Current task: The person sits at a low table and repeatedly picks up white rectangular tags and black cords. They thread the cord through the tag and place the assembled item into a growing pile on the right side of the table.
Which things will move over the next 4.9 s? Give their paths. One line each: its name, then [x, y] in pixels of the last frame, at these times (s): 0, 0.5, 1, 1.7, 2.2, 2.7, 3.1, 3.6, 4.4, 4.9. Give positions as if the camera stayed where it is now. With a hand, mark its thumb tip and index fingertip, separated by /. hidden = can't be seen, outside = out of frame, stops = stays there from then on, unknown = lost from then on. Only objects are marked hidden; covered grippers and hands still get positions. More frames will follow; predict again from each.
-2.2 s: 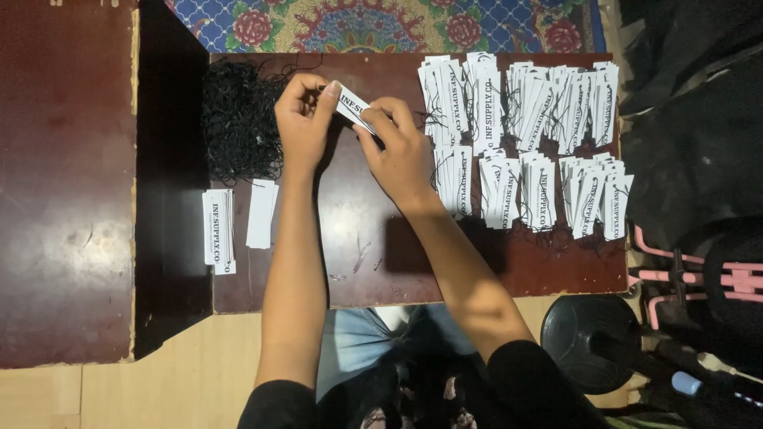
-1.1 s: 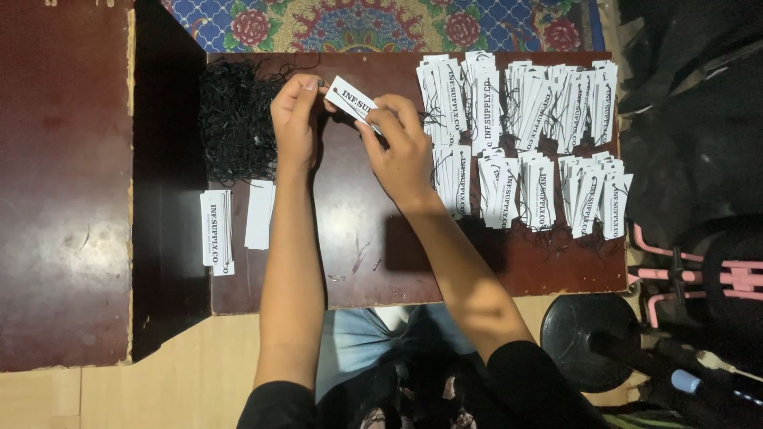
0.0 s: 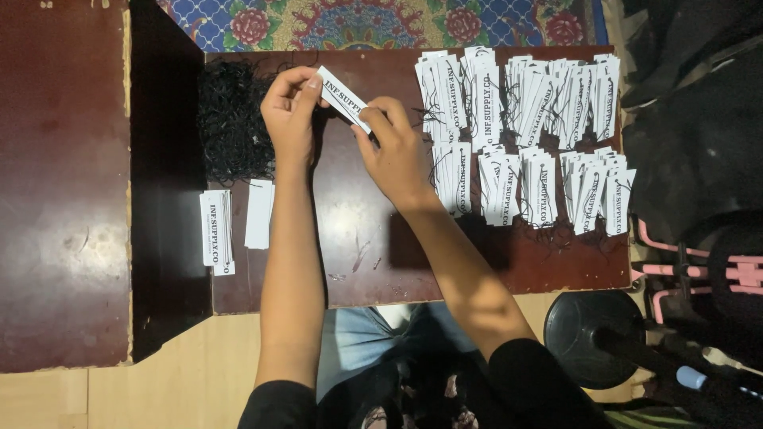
white printed tag: [346, 100] [437, 122] [506, 183] [503, 189] stops
thin black cord: [342, 102] [436, 125] hidden hidden hidden hidden hidden hidden hidden hidden
thin black cord: hidden hidden hidden hidden hidden [355, 114] [355, 110] [364, 110] [376, 109] [355, 114]
left hand: [316, 78]/[318, 75] [319, 75]/[332, 76] [335, 79]/[339, 75] [275, 72]/[285, 68] [262, 74]/[276, 71] [336, 88]/[355, 106] [314, 78]/[330, 104] [309, 78]/[321, 102] [290, 74]/[278, 53] [352, 96]/[368, 110]
right hand: [356, 127]/[361, 118] [442, 151]/[450, 143] [498, 208]/[507, 208] [370, 184]/[381, 168] [322, 140]/[326, 142] [373, 111]/[364, 114] [393, 110]/[382, 112] [410, 111]/[397, 110] [389, 105]/[380, 103] [364, 111]/[355, 105]

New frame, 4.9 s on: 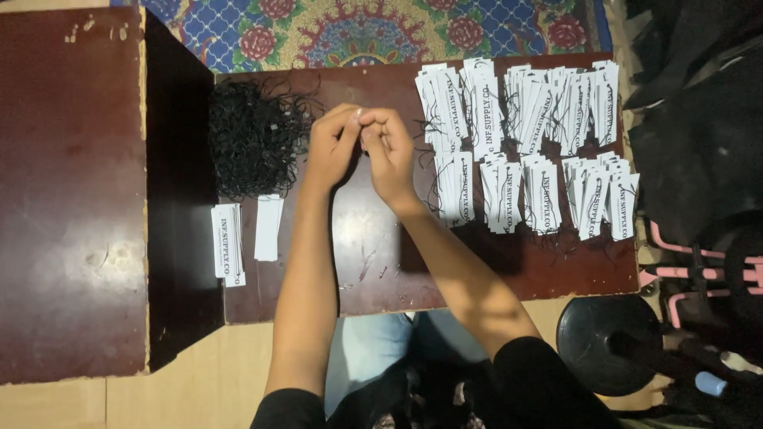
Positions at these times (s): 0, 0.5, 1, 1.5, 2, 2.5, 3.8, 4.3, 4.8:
white printed tag: [267, 228] [267, 228] [267, 228] [267, 228] [267, 228] [267, 229] [384, 103] stops
thin black cord: [360, 129] [367, 144] [360, 139] [354, 126] [370, 142] stops
left hand: [357, 112]/[373, 125] [356, 105]/[358, 99] [356, 111]/[341, 83] [352, 107]/[345, 95] [361, 113]/[365, 109] [357, 115]/[362, 107] [353, 109]/[352, 94] [359, 109]/[356, 100] [359, 113]/[358, 109]
right hand: [369, 126]/[360, 120] [375, 118]/[374, 110] [364, 122]/[360, 119] [358, 123]/[354, 117] [264, 213]/[262, 212] [276, 242]/[269, 242] [415, 105]/[407, 93] [401, 103]/[407, 85] [402, 103]/[404, 87]

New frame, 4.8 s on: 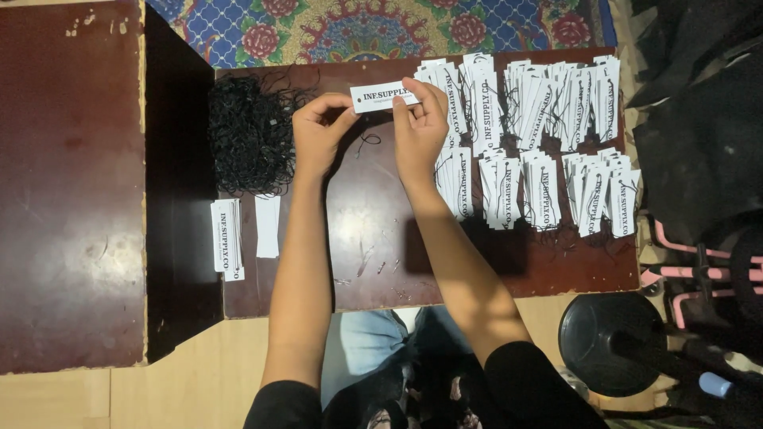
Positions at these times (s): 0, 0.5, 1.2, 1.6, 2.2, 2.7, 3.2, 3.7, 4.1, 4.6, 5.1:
white printed tag: [385, 97] [382, 98] [389, 99] [383, 100] [385, 101] [378, 110] [345, 105] [338, 118] [331, 127] [327, 127] [355, 141]
thin black cord: [370, 137] [370, 137] [371, 138] [371, 140] [361, 141] [359, 141] [331, 124] [333, 122] [327, 128] [321, 121] [351, 130]
left hand: [357, 108]/[356, 103] [361, 111]/[363, 101] [360, 113]/[362, 104] [353, 110]/[351, 96] [354, 107]/[343, 88] [349, 110]/[339, 86] [305, 92]/[304, 87] [299, 101]/[302, 98] [294, 100]/[296, 101] [293, 101]/[291, 102] [302, 90]/[307, 84]
right hand: [399, 97]/[402, 81] [398, 99]/[402, 80] [405, 98]/[408, 82] [399, 99]/[401, 87] [373, 107]/[356, 90] [363, 111]/[359, 114] [356, 142]/[357, 155] [341, 133]/[353, 127] [337, 145]/[343, 139] [334, 143]/[333, 132] [360, 158]/[362, 147]

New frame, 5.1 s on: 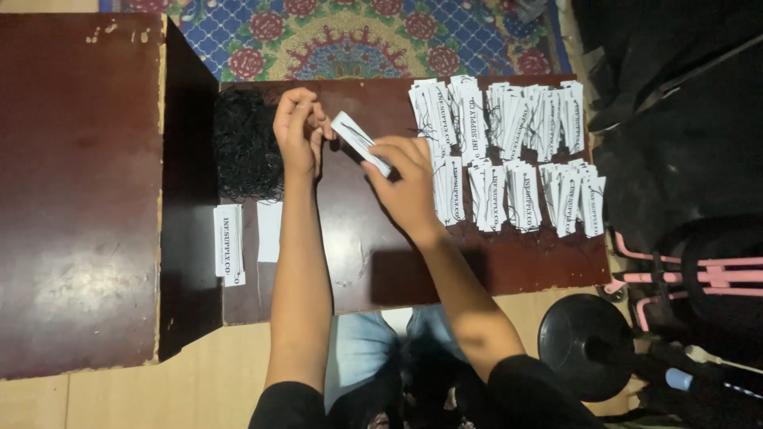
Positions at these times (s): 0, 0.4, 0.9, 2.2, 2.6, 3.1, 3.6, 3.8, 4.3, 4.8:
white printed tag: [362, 144] [557, 193] [524, 203] stops
thin black cord: hidden hidden hidden [313, 130] [318, 125] [341, 115] [314, 100] [316, 101] [324, 149] [336, 148]
left hand: [307, 101]/[312, 96] [335, 102]/[339, 101] [339, 103]/[342, 103] [271, 103]/[303, 114] [291, 101]/[314, 117] [335, 106]/[345, 112] [311, 108]/[320, 104] [317, 110]/[325, 107] [356, 129]/[356, 123] [353, 127]/[358, 124]
right hand: [364, 161]/[368, 150] [545, 208]/[557, 202] [505, 223]/[522, 220] [318, 148]/[319, 145] [320, 145]/[320, 146] [345, 137]/[343, 150] [315, 192]/[327, 199] [301, 215]/[311, 221] [260, 223]/[270, 214] [301, 151]/[309, 122]

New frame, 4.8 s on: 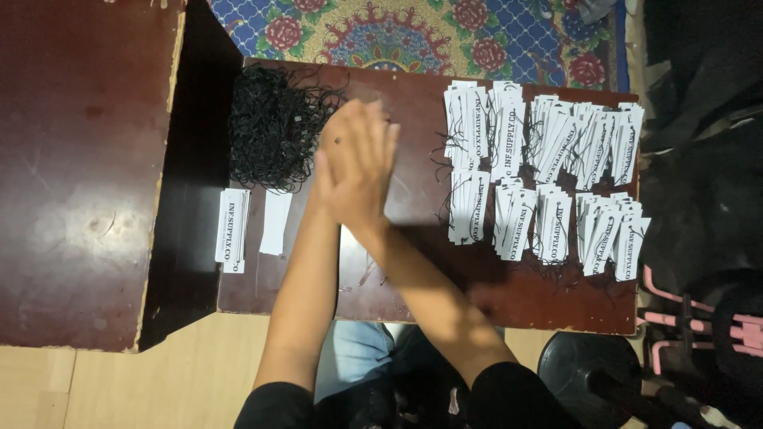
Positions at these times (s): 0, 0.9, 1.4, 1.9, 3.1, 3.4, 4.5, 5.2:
white printed tag: [274, 222] [274, 222] [271, 228] [286, 245] [259, 208] [266, 187] [411, 118] [385, 127]
thin black cord: [361, 144] [383, 146] [383, 143] [383, 143] [383, 144] [385, 143] [382, 144] [381, 152]
left hand: [382, 125]/[388, 122] [375, 132]/[385, 124] [373, 124]/[383, 125] [373, 123]/[383, 122] [373, 119]/[378, 114] [379, 113]/[381, 106] [381, 111]/[385, 106] [378, 115]/[382, 113]
right hand: [321, 147]/[335, 117] [278, 232]/[272, 208] [283, 230]/[277, 219] [290, 247]/[274, 219] [267, 211]/[272, 214] [266, 182]/[250, 181] [406, 117]/[420, 95] [400, 121]/[401, 108]

